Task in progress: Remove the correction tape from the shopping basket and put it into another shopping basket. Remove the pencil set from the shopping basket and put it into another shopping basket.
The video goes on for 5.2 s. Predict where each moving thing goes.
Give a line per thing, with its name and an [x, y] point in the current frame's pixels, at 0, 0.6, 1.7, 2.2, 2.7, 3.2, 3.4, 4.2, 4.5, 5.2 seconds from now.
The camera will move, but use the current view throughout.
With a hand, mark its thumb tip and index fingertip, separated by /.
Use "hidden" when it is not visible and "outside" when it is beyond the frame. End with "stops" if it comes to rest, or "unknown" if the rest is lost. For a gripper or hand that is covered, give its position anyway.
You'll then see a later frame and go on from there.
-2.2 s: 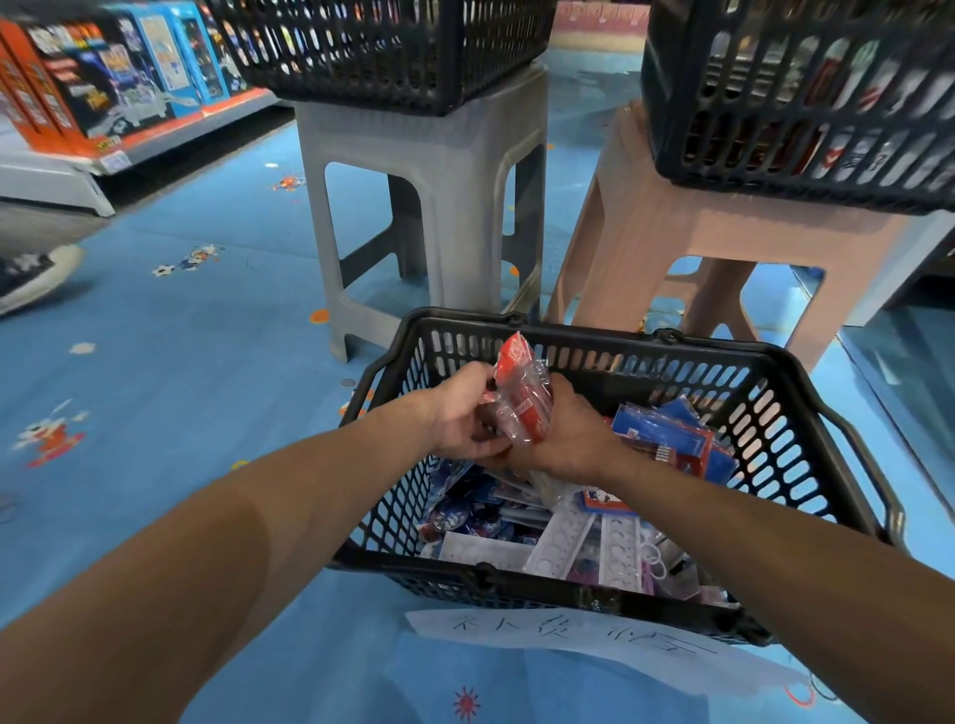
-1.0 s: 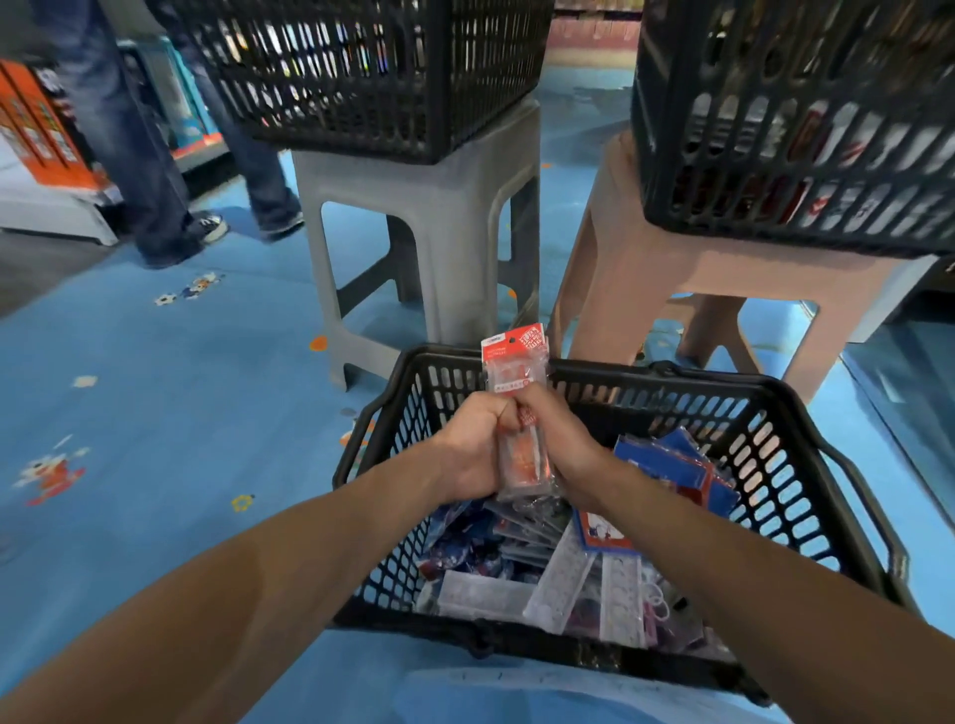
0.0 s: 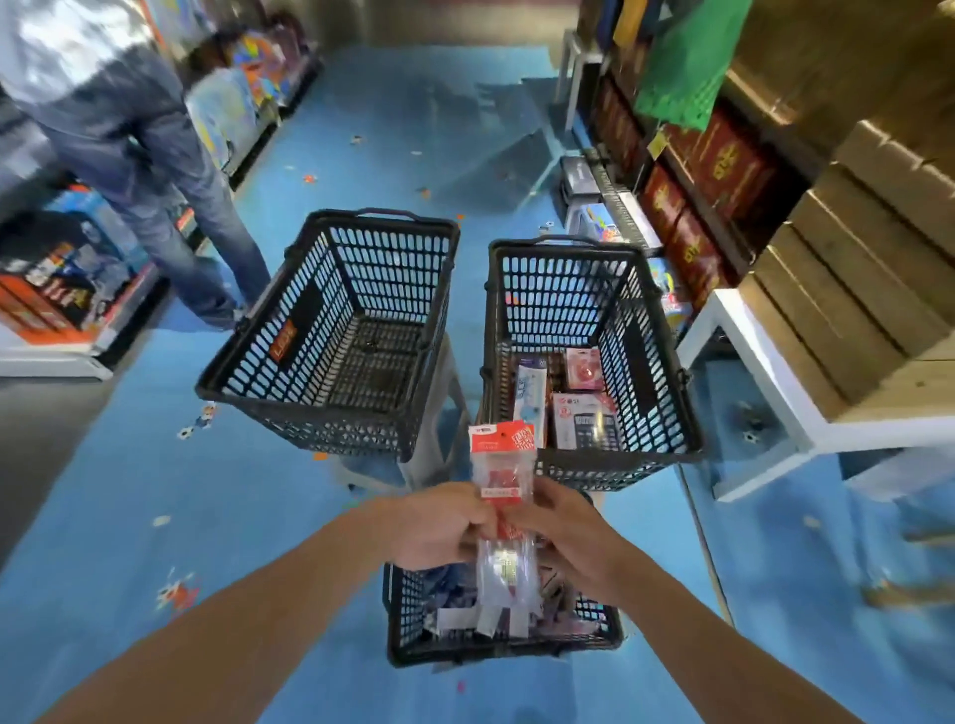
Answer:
bunch of red-topped clear correction tape packs: [504, 515] [605, 363] [606, 433] [607, 402] [605, 412] stops
dark red pencil set pack: hidden [508, 547] [508, 547] [508, 547] [508, 547] [508, 547] [508, 547] [489, 539] [480, 547] [472, 548]
left hand: [496, 539]/[510, 524] [610, 357]/[615, 355] [603, 436]/[608, 430] [572, 405]/[569, 387] [490, 516]/[489, 518] [473, 618]/[468, 588] [475, 612]/[472, 583] [483, 557]/[484, 529] [479, 577]/[470, 545] [474, 573]/[468, 551]
right hand: [493, 517]/[493, 488] [615, 343]/[606, 340] [610, 405]/[605, 417] [597, 406]/[610, 385] [510, 522]/[527, 492] [502, 634]/[508, 618] [505, 618]/[513, 592] [511, 547]/[498, 525] [504, 541]/[508, 523] [502, 610]/[504, 601]

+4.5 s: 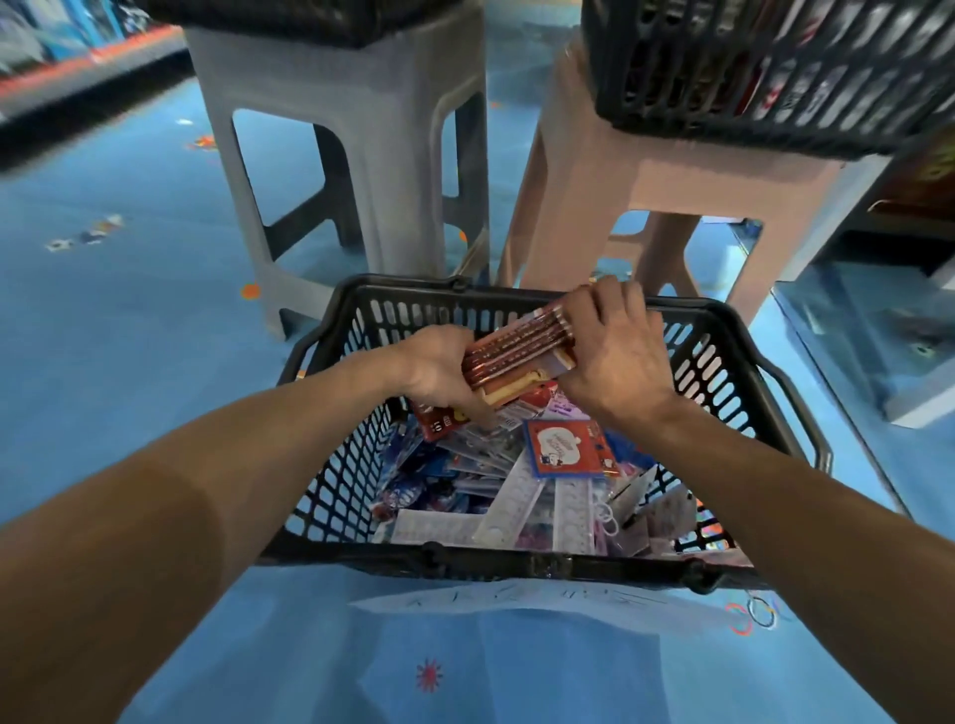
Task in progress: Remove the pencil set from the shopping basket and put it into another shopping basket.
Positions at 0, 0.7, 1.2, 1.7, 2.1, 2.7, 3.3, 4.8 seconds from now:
dark red pencil set pack: [504, 366] [485, 381] [473, 367] [479, 360] [482, 367] [491, 332] outside outside
bunch of pink-and-white packaged rulers: [540, 502] [580, 515] [576, 475] [576, 475] [578, 469] [627, 390] hidden outside
red and blue card packet with white picture: [569, 446] [569, 446] [561, 433] [620, 428] [635, 426] stops
left hand: [495, 425]/[481, 371] [484, 427]/[474, 394] [484, 405]/[475, 379] [484, 389]/[480, 371] [492, 394]/[486, 378] [506, 355]/[506, 349] unknown
right hand: [559, 355]/[573, 313] [540, 505]/[540, 496] [542, 453]/[583, 416] [628, 434]/[651, 392] [546, 492]/[585, 460] [602, 428]/[596, 400] unknown

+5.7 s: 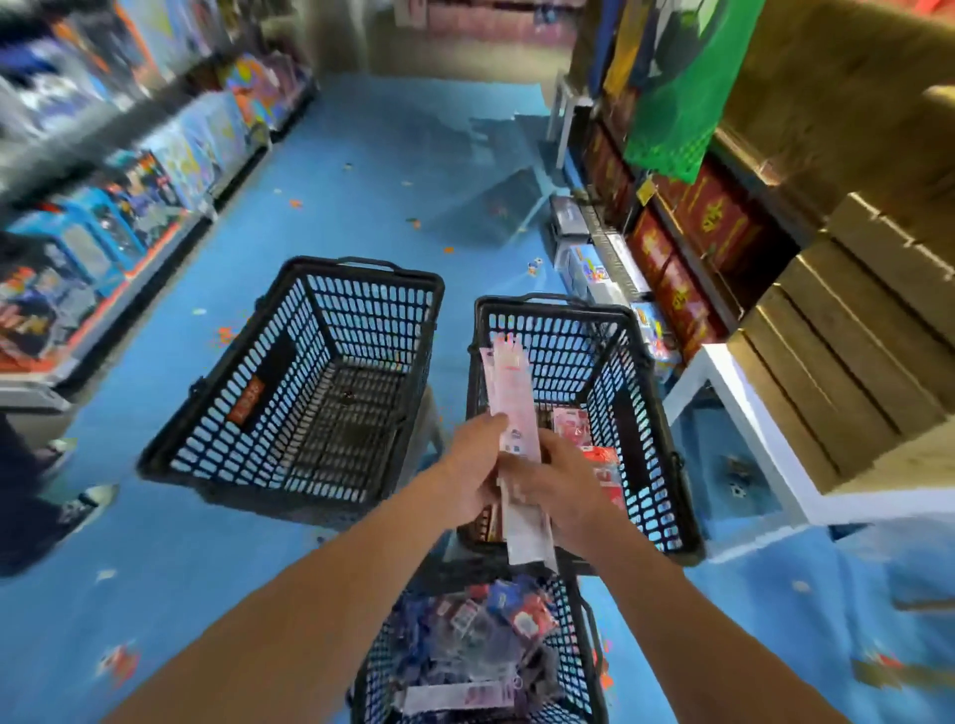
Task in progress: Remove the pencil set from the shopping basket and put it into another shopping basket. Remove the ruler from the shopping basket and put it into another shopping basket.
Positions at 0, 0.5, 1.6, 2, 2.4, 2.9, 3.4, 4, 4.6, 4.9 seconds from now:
dark red pencil set pack: [502, 487] [490, 508] hidden hidden hidden hidden hidden hidden hidden hidden
bunch of pink-and-white packaged rulers: [516, 448] [394, 581] [428, 617] [448, 622] [437, 635] [433, 634] [439, 650] [445, 630] [452, 625] [467, 633]
pink-and-white packaged ruler: [458, 696] [458, 696] [458, 696] [458, 696] [458, 696] [454, 703] [445, 679] [461, 643] [476, 637] [472, 641]
left hand: [502, 423]/[522, 428] [391, 557]/[406, 541] [425, 604]/[433, 606] [453, 618]/[457, 613] [448, 643]/[451, 621] [449, 639]/[449, 634] [463, 653]/[457, 660] [465, 634]/[468, 628] [470, 629]/[475, 616] [485, 647]/[488, 631]
right hand: [494, 471]/[493, 451] [388, 585]/[377, 563] [427, 617]/[422, 628] [447, 630]/[436, 633] [462, 688]/[471, 691] [473, 708]/[480, 698] [464, 668]/[463, 667] [465, 626]/[474, 620] [480, 612]/[479, 608] [471, 614]/[470, 604]

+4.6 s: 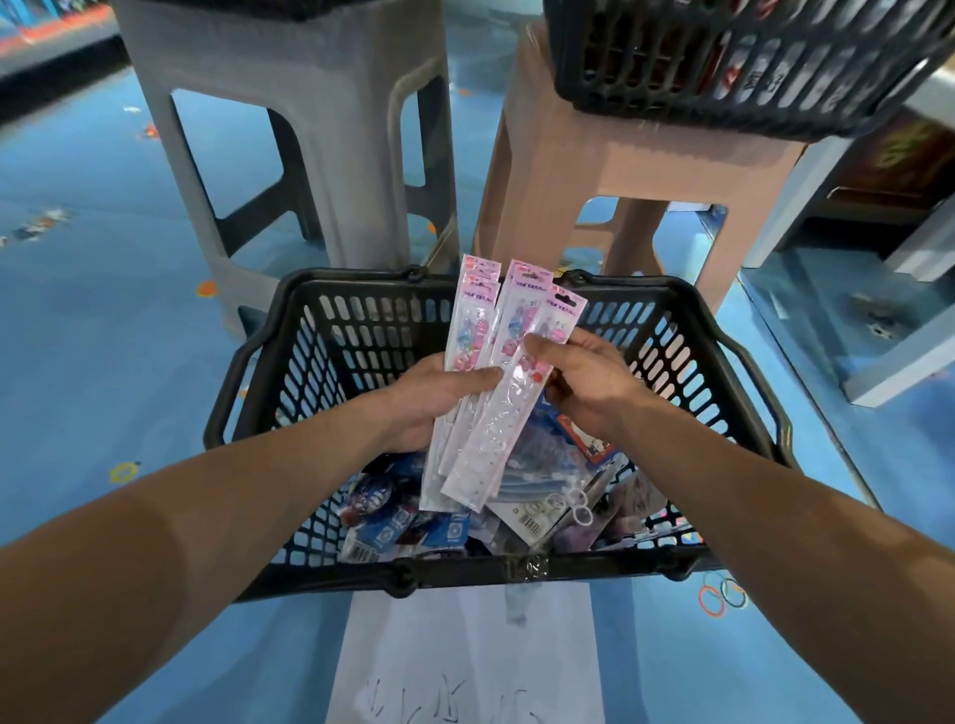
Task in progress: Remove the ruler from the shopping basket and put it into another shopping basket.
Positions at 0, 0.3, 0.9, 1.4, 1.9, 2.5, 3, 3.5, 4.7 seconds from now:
bunch of pink-and-white packaged rulers: [463, 384] [492, 393] [542, 308] [545, 299] [477, 310] [485, 356] [457, 291] [434, 160] outside
single red-topped clear correction tape pack: [500, 394] [500, 394] [500, 394] [500, 394] [500, 394] [500, 394] [520, 336] [530, 130] outside
left hand: [501, 376]/[508, 371] [534, 393]/[534, 390] [439, 319]/[486, 359] [500, 345]/[513, 374] [492, 371]/[480, 376] [485, 430]/[466, 417] [494, 381]/[492, 375] [514, 201]/[507, 217] outside
right hand: [521, 345]/[520, 339] [503, 346]/[499, 346] [535, 282]/[544, 266] [519, 293]/[523, 280] [533, 387]/[528, 382] [579, 410]/[586, 424] [497, 359]/[498, 347] [515, 177]/[492, 145] outside

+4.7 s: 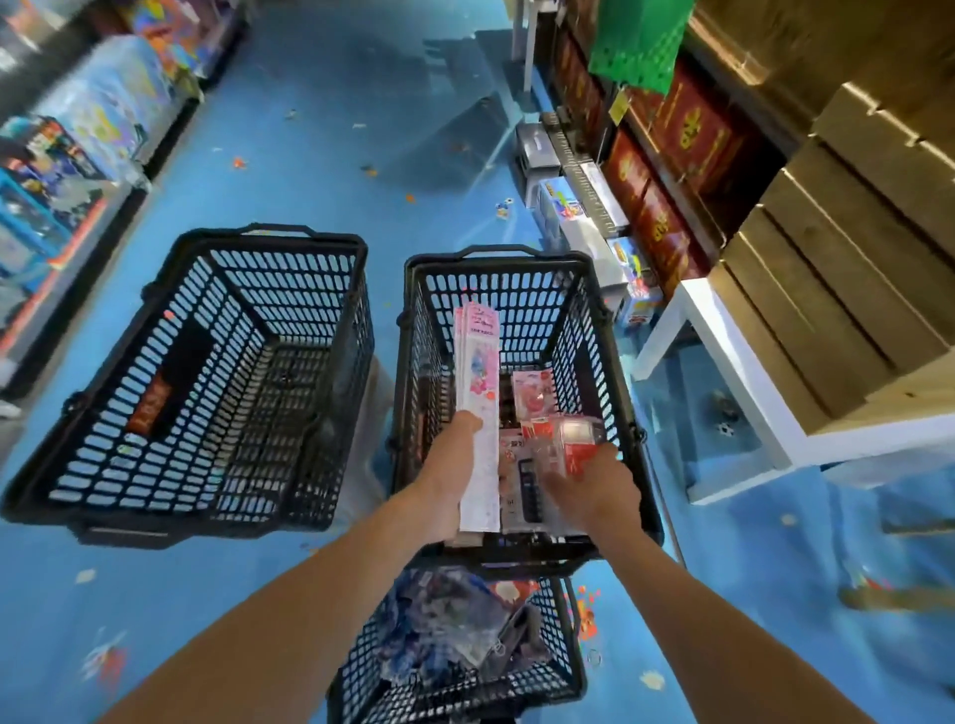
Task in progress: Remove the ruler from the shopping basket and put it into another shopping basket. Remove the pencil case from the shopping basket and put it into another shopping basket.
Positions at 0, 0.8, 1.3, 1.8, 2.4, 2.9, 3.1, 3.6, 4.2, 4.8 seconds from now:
bunch of pink-and-white packaged rulers: [477, 418] [476, 383] [245, 305] [308, 447] [328, 462] [278, 468] [278, 468] hidden hidden hidden
left hand: [486, 421]/[498, 423] [474, 386]/[483, 389] [246, 311]/[257, 318] [297, 456]/[282, 458] [317, 466]/[313, 458] [234, 441]/[243, 411] [193, 475]/[204, 463] [378, 711]/[367, 723] [420, 672]/[417, 636] [440, 638]/[440, 586]
right hand: [542, 455]/[585, 463] [514, 388]/[521, 403] [250, 311]/[236, 312] [294, 438]/[302, 439] [306, 449]/[324, 451] [245, 437]/[259, 412] [213, 459]/[235, 427] outside [448, 671]/[459, 627] [458, 618]/[452, 595]

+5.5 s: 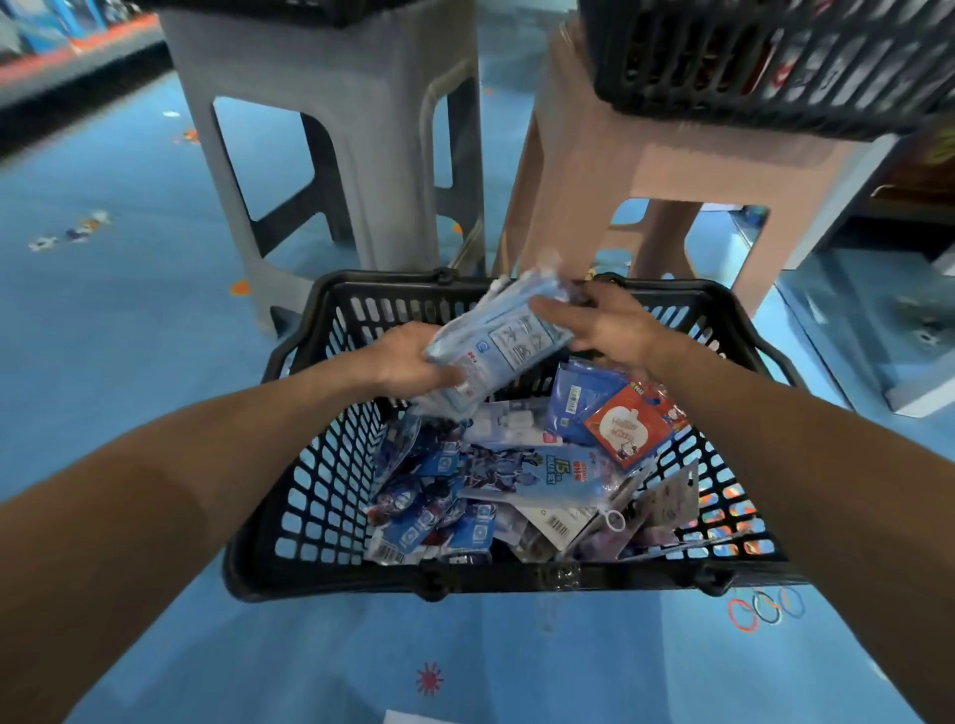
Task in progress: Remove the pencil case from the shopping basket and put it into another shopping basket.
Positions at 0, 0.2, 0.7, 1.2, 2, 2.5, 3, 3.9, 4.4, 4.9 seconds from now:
stack of clear blue zip pencil cases: [495, 343] [486, 325] [507, 345] [492, 360] [491, 351] [460, 360] [463, 363] [458, 352] [496, 345] [522, 283]
blue Ultraman zip pencil case: [533, 473] [533, 473] [533, 473] [533, 473] [533, 473] [533, 473] [544, 480] [484, 387] [503, 376] [519, 312]
left hand: [462, 375]/[464, 365] [459, 371]/[465, 358] [495, 403]/[482, 329] [512, 377]/[520, 359] [508, 357]/[508, 383] [461, 411]/[480, 397] [449, 423]/[453, 413] [470, 373]/[481, 382] [509, 369]/[527, 368] [437, 285]/[517, 339]
right hand: [526, 305]/[549, 305] [526, 361]/[526, 372] [501, 367]/[502, 342] [482, 337]/[467, 349] [501, 318]/[493, 320] [536, 285]/[502, 328] [553, 503]/[542, 453] [506, 361]/[483, 343] [493, 324]/[475, 348] [503, 282]/[510, 263]

